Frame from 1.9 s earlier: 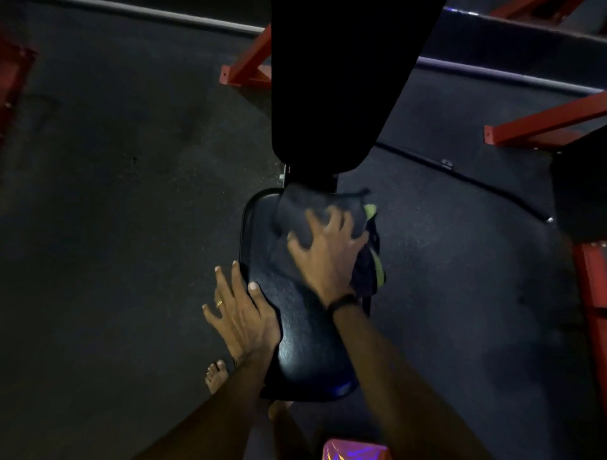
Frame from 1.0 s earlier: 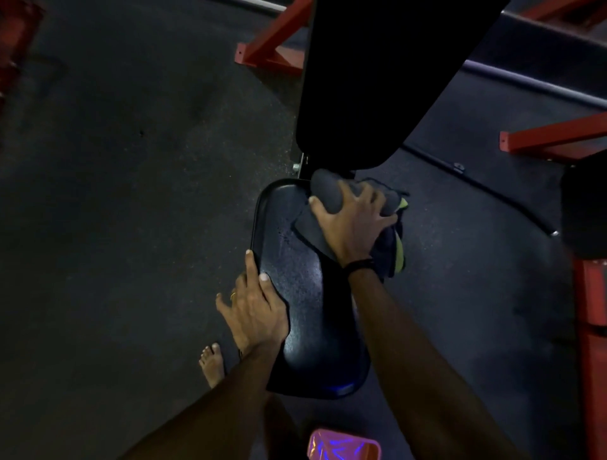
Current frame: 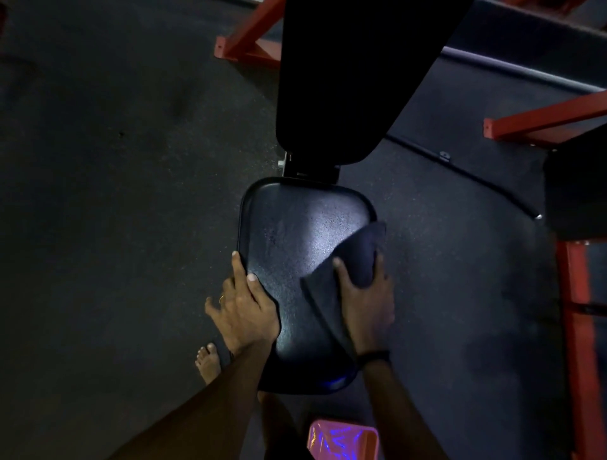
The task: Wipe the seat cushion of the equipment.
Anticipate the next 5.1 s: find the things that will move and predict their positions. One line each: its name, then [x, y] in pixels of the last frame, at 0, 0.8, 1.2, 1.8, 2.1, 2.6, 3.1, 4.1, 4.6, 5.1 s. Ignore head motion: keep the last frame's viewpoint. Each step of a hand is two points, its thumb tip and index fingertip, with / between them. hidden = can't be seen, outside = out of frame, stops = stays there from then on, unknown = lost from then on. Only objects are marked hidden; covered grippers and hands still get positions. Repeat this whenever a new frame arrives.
dark gray cloth with green stripe: [346, 280] [342, 235] [341, 253] [285, 193] [273, 193] [266, 255] [319, 351] [338, 218] [339, 228] [321, 213]
left hand: [250, 277]/[233, 256] [249, 276]/[232, 256] [249, 275]/[232, 255] [249, 275]/[235, 256] [246, 273]/[231, 254] [174, 293]/[150, 271] [182, 282]/[166, 264] [228, 296]/[216, 282] [224, 299]/[208, 286] [224, 298]/[206, 287]
right hand: [336, 259]/[377, 248] [329, 222]/[379, 201] [327, 264]/[369, 235] [232, 191]/[263, 171] [222, 204]/[240, 184] [211, 303]/[229, 282] [292, 408]/[292, 356] [314, 197]/[336, 186] [326, 206]/[346, 201] [298, 196]/[318, 191]

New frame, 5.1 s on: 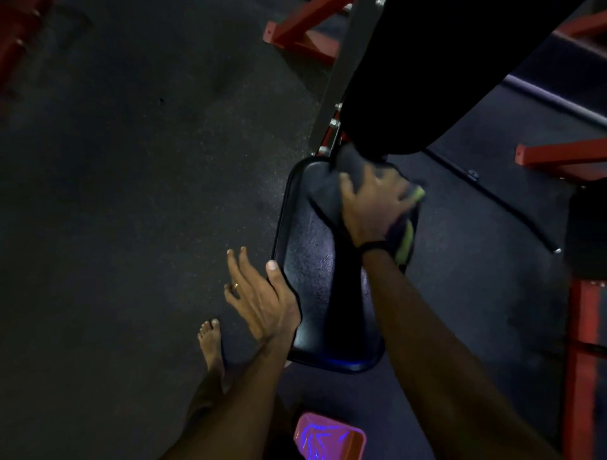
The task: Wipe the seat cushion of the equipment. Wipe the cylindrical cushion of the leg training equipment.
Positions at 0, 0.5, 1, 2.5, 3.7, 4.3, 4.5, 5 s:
dark gray cloth with green stripe: [365, 199] [337, 204] [326, 256] [333, 190] [310, 325] [211, 294] [141, 289] outside
left hand: [266, 261]/[246, 251] [272, 260]/[245, 248] [244, 265]/[220, 244] [275, 243]/[253, 229] [223, 274]/[232, 268] [210, 277]/[212, 259] [141, 259]/[157, 236] unknown
right hand: [347, 178]/[365, 177] [315, 192]/[332, 179] [291, 249]/[310, 229] [292, 176]/[309, 164] [282, 315]/[306, 307] [243, 237]/[262, 262] [183, 230]/[269, 99] unknown

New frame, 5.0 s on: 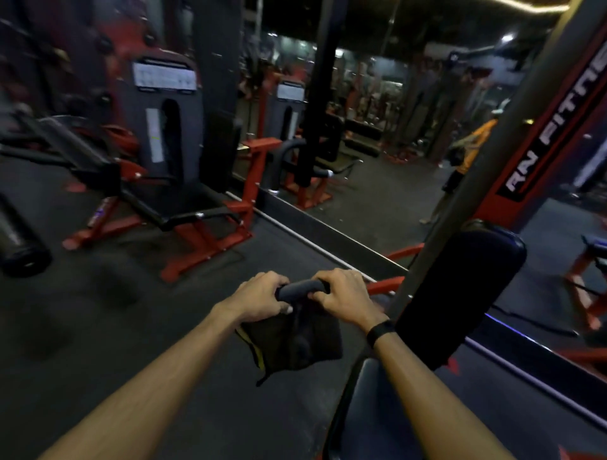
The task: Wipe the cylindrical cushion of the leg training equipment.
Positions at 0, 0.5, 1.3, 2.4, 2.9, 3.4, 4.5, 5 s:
dark gray cloth with green stripe: [294, 332] [182, 311] [82, 239] [140, 174] [128, 158] [100, 154] [81, 141] [65, 132]
left hand: [292, 309]/[288, 299] [135, 302]/[123, 304] [38, 222]/[36, 222] [108, 154]/[104, 152] [103, 147]/[95, 143] [78, 117]/[41, 115] [74, 133]/[57, 135] [66, 129]/[46, 130]
right hand: [311, 292]/[311, 285] [214, 269]/[208, 264] [127, 213]/[128, 209] [160, 153]/[158, 148] [147, 146]/[148, 143] [93, 141]/[106, 131] [74, 142]/[83, 130] [60, 129]/[70, 118]

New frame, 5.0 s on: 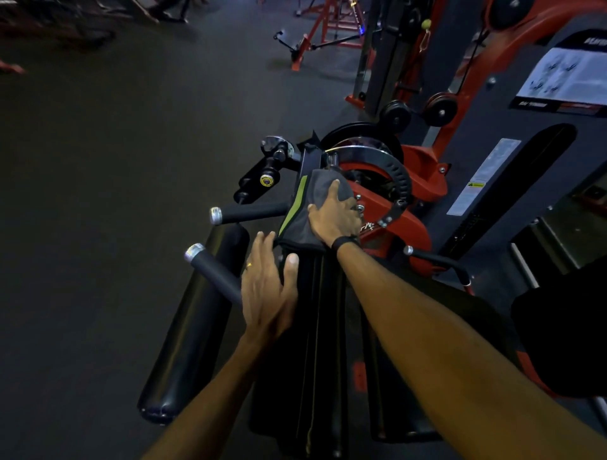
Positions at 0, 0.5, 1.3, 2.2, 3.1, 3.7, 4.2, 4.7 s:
dark gray cloth with green stripe: [318, 209] [321, 181] [331, 236] [319, 388] [312, 387] [320, 304] [326, 223] [320, 186]
left hand: [291, 254]/[271, 230] [302, 265]/[282, 235] [295, 251]/[284, 231] [279, 304]/[284, 277] [274, 353]/[281, 321] [278, 309]/[274, 287] [295, 233]/[271, 219] [304, 233]/[271, 214]
right hand: [311, 204]/[340, 181] [318, 170]/[342, 157] [329, 232]/[352, 218] [301, 396]/[353, 338] [281, 404]/[334, 338] [298, 317]/[335, 274] [311, 224]/[339, 196] [317, 185]/[339, 161]

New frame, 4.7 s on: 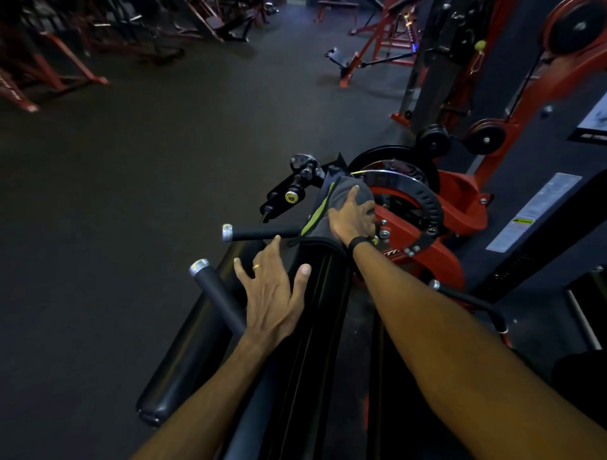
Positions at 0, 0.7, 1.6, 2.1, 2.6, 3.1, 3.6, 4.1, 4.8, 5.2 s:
dark gray cloth with green stripe: [337, 211] [314, 300] [41, 263] outside outside [152, 194] [210, 192] [205, 194] [233, 237] [241, 239]
left hand: [304, 263]/[277, 237] [218, 338]/[222, 301] [31, 217]/[21, 209] outside outside [130, 177]/[130, 170] [198, 175]/[199, 170] [201, 179]/[205, 180] [260, 212]/[283, 210] [256, 222]/[268, 228]
right hand: [332, 209]/[359, 187] [304, 309]/[316, 274] [41, 257]/[36, 189] outside [39, 211]/[49, 204] [181, 186]/[189, 180] [232, 200]/[237, 196] [207, 215]/[208, 212] [250, 239]/[268, 253] [255, 214]/[270, 243]

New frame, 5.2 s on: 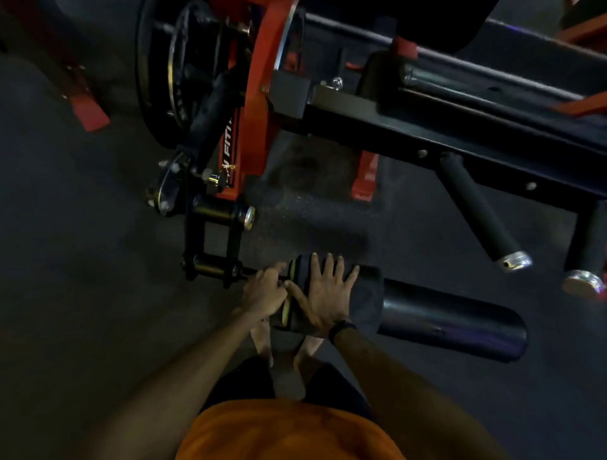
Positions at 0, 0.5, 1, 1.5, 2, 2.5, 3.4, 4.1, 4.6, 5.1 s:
dark gray cloth with green stripe: [330, 296] [344, 295] [428, 316] [488, 330] [494, 325] [490, 325] [414, 304] [352, 286] [355, 299] [351, 283]
left hand: [281, 282]/[284, 263] [309, 270]/[305, 259] [339, 268]/[331, 256] [339, 269]/[327, 257] [322, 254]/[307, 267] [324, 263]/[315, 266] [308, 269]/[300, 258] [299, 270]/[295, 262] [306, 247]/[304, 254] [306, 256]/[293, 261]
right hand: [290, 278]/[315, 257] [325, 269]/[331, 264] [422, 293]/[419, 288] [498, 308]/[496, 311] [495, 298]/[500, 309] [489, 289]/[494, 300] [389, 278]/[393, 277] [321, 252]/[333, 264] [326, 272]/[335, 266] [329, 252]/[337, 257]

